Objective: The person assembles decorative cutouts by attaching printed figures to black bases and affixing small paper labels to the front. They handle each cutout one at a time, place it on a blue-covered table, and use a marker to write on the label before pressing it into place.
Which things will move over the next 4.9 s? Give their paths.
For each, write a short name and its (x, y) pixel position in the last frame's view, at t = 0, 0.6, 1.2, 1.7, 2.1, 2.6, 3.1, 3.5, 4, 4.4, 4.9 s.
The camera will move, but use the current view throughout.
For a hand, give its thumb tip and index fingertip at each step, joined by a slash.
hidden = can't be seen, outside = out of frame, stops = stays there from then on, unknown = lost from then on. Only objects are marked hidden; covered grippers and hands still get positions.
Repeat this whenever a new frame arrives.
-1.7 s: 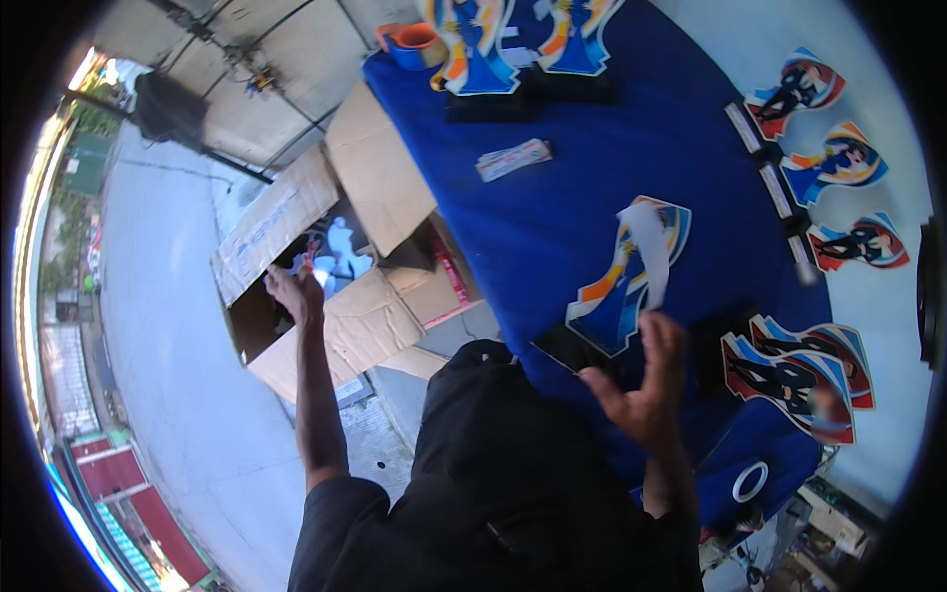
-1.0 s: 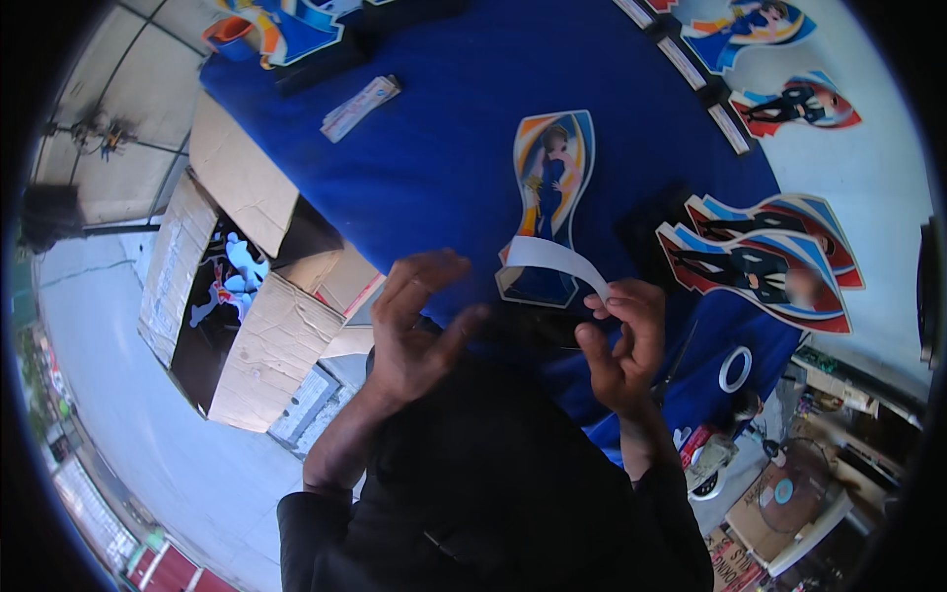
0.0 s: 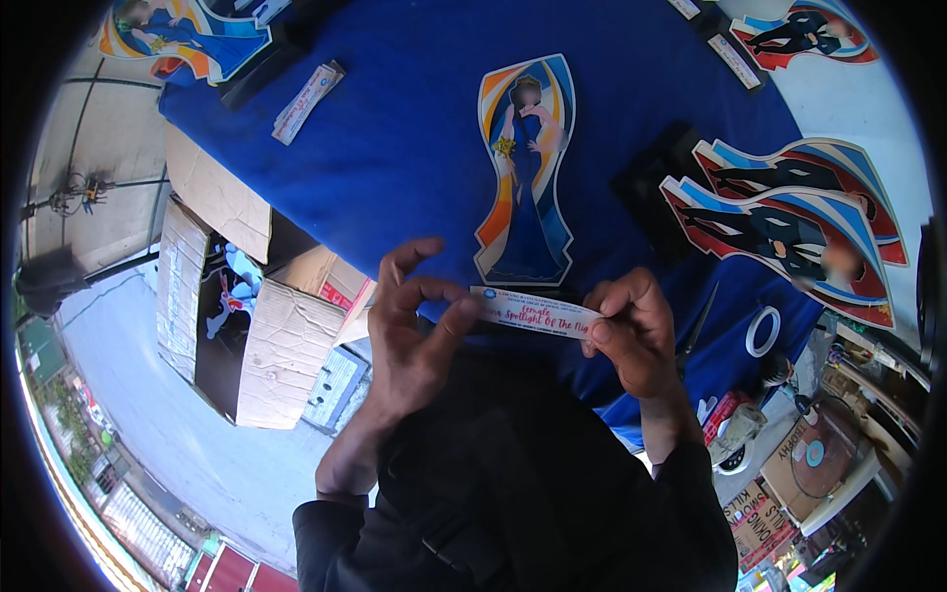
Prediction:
white printed label strip: (536, 314) (527, 325) (521, 330) stops
left hand: (474, 306)/(467, 304) (475, 325)/(463, 332) (469, 328)/(457, 335) stops
right hand: (595, 323)/(607, 304) (575, 317)/(599, 279) (568, 324)/(594, 285) (567, 327)/(597, 299) (568, 326)/(599, 303) (565, 326)/(598, 306) stops

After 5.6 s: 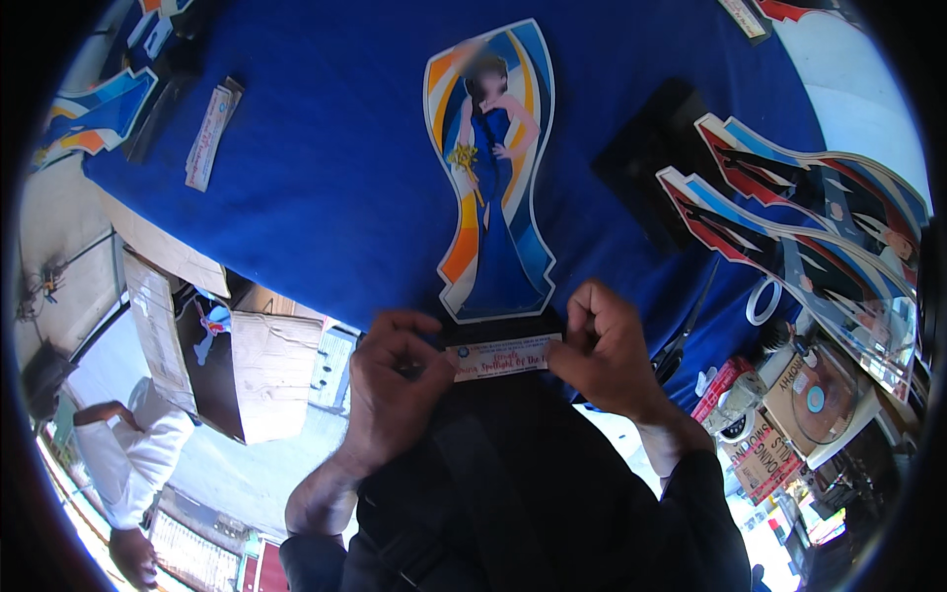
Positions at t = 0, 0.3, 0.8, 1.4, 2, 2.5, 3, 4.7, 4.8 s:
white printed label strip: (503, 357) (501, 351) (434, 257) (432, 261) (430, 265) (484, 383) hidden (778, 84) (789, 84)
blue-gown woman cutout on black base: (491, 186) (491, 191) (410, 113) (365, 33) (252, 132) (492, 73) hidden (855, 96) (866, 93)
suited man cutout on black base: (769, 255) (769, 255) (769, 255) (769, 255) (769, 255) (769, 255) (769, 255) (772, 285) (773, 281)
left hand: (450, 358)/(436, 369) (437, 351)/(422, 314) (439, 226)/(415, 186) (400, 216)/(368, 173) (338, 233)/(314, 200) (457, 312)/(427, 330) (489, 169)/(489, 137) (678, 245)/(736, 189) (673, 233)/(722, 188)
right hand: (547, 347)/(580, 331) (550, 344)/(571, 326) (487, 317)/(532, 260) (449, 293)/(526, 196) (457, 304)/(538, 195) (518, 333)/(516, 267) unknown

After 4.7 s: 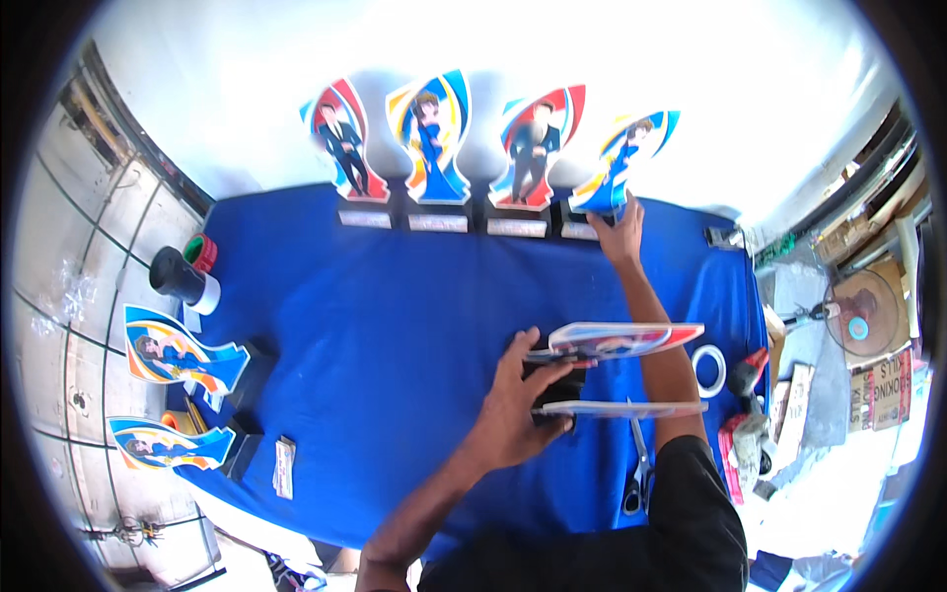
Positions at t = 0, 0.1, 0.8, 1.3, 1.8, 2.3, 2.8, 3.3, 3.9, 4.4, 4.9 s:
suited man cutout on black base: (599, 408) (602, 403) (434, 383) (349, 432) (362, 446) (376, 442) (395, 435) (365, 398) (412, 444) stops
suited man cutout on black base: (607, 343) (607, 343) (571, 320) (506, 397) (575, 432) (552, 385) (552, 385) (569, 345) (478, 433) stops
left hand: (562, 420)/(565, 364) (555, 415)/(560, 370) (450, 416)/(450, 405) (390, 458)/(385, 442) (398, 457)/(397, 443) (405, 459)/(405, 438) (411, 456)/(409, 443) (394, 452)/(383, 424) (400, 468)/(384, 446) (412, 540)/(388, 495) (374, 552)/(360, 491)
right hand: (600, 211)/(621, 192) (619, 212)/(640, 199) (587, 346)/(580, 345) (550, 391)/(543, 386) (573, 409)/(587, 400) (385, 454)/(377, 428) (404, 452)/(406, 427) (560, 370)/(553, 366) (529, 421)/(531, 412) (581, 550)/(583, 552) (565, 526)/(562, 519)

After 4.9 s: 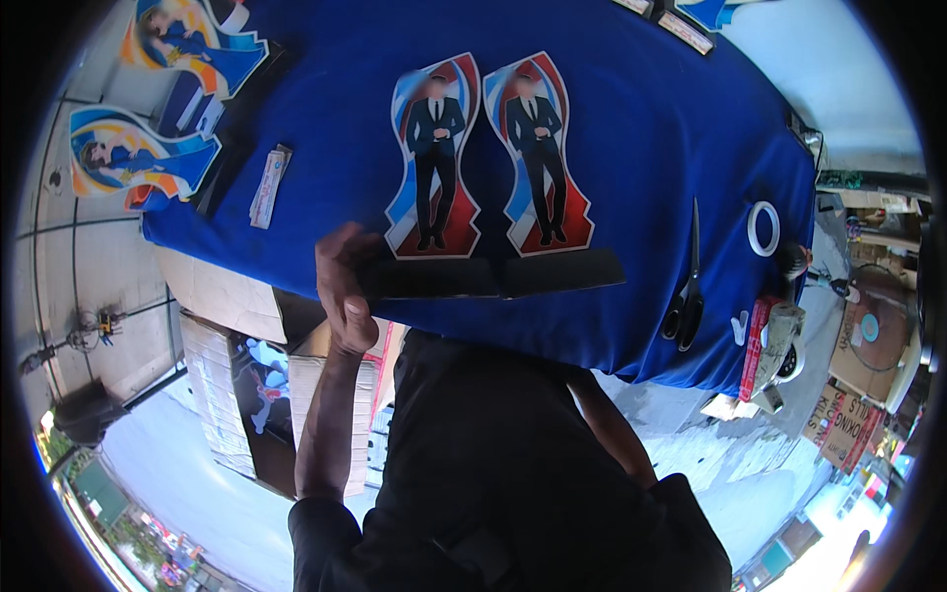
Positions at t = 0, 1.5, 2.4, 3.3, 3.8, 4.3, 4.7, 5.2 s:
silver marker pen: hidden (547, 304) (545, 314) (598, 306) (592, 326) (590, 324) (582, 357) (619, 359)
small marker cap: hidden (435, 359) (445, 366) (443, 362) (443, 364) (445, 363) (465, 398) hidden
left hand: (353, 303)/(354, 227) (437, 370)/(445, 362) (457, 375)/(444, 368) (456, 369)/(442, 365) (460, 369)/(443, 364) (463, 368)/(444, 366) (480, 412)/(467, 384) (512, 425)/(518, 387)
right hand: (562, 356)/(561, 348) (501, 309)/(494, 289) (501, 314)/(490, 301) (554, 308)/(547, 292) (547, 317)/(539, 304) (544, 315)/(539, 303) (572, 388)/(543, 345) (663, 358)/(559, 372)

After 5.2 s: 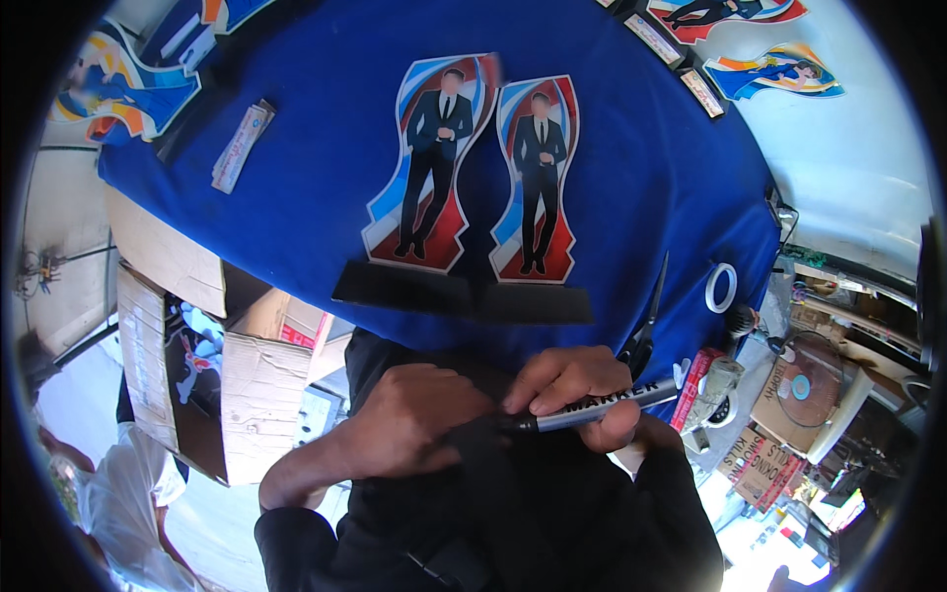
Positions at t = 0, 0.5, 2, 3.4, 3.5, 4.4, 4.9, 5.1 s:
suited man cutout on black base: (431, 170) (431, 170) (333, 77) outside stops
suited man cutout on black base: (536, 185) (536, 185) outside outside outside outside (496, 130) (509, 141)
blue-gown woman cutout on black base: (126, 86) (126, 86) (126, 86) (126, 86) (126, 86) (126, 86) (138, 69) (118, 56)
silver marker pen: (595, 407) (578, 378) (615, 25) (514, 59) (499, 60) (514, 97) (569, 153) (568, 158)
left hand: (468, 447)/(481, 413) (507, 408)/(501, 384) (293, 164)/(288, 142) (368, 235)/(347, 167) (370, 240)/(347, 171) (376, 230)/(291, 146) (164, 115)/(147, 110) (134, 107)/(141, 100)
right hand: (641, 415)/(529, 408) (567, 364)/(490, 343) (563, 9)/(563, 5) (403, 55)/(403, 78) (398, 61)/(399, 81) (422, 99)/(414, 103) (529, 171)/(525, 169) (529, 172)/(528, 169)

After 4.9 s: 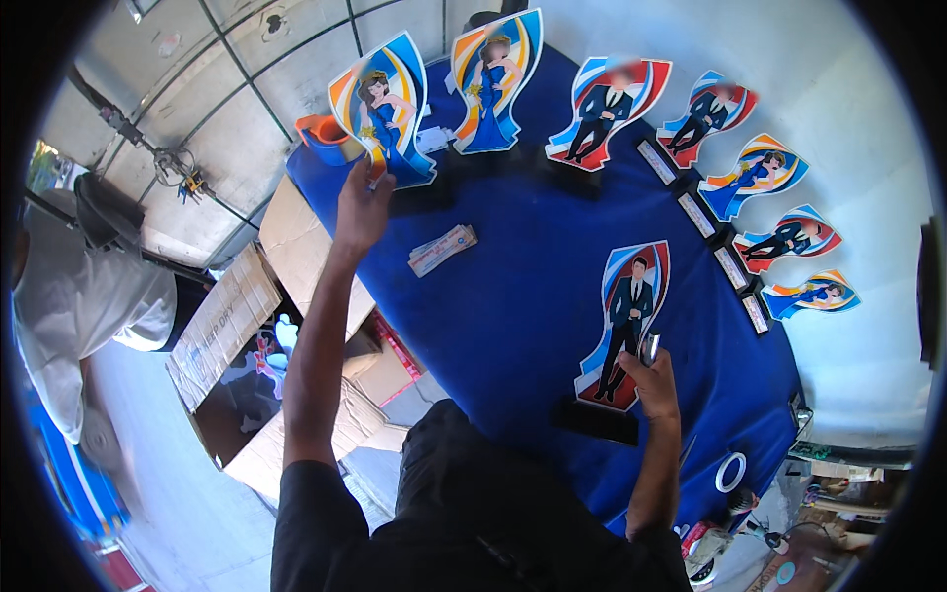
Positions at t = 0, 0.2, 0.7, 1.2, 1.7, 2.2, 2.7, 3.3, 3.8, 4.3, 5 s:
blue-gown woman cutout on black base: (385, 121) (391, 103) (547, 311) (541, 317) stops
silver marker pen: (651, 349) (648, 352) (641, 361) (647, 365) (632, 496) hidden hidden hidden hidden hidden hidden
stack of printed paper labels: (442, 249) (442, 249) (442, 249) (442, 249) (451, 240) (458, 242) (424, 236) (421, 230) (439, 310) (454, 331) (480, 318)
left hand: (384, 175)/(368, 156) (377, 154)/(380, 151) (516, 323)/(516, 336) (500, 307)/(495, 302) (436, 251)/(433, 234) (440, 247)/(440, 231) (420, 238)/(436, 234) (420, 235)/(437, 238) (436, 301)/(450, 283) (465, 330)/(459, 301) (484, 324)/(487, 307)
right hand: (622, 355)/(619, 353) (619, 355)/(619, 352) (613, 359)/(614, 359) (621, 361)/(625, 355) (632, 488)/(629, 490) (538, 526)/(541, 523) (540, 472)/(542, 466) (552, 460)/(549, 455) (529, 384)/(538, 345) (502, 337)/(500, 300) (521, 314)/(527, 308)

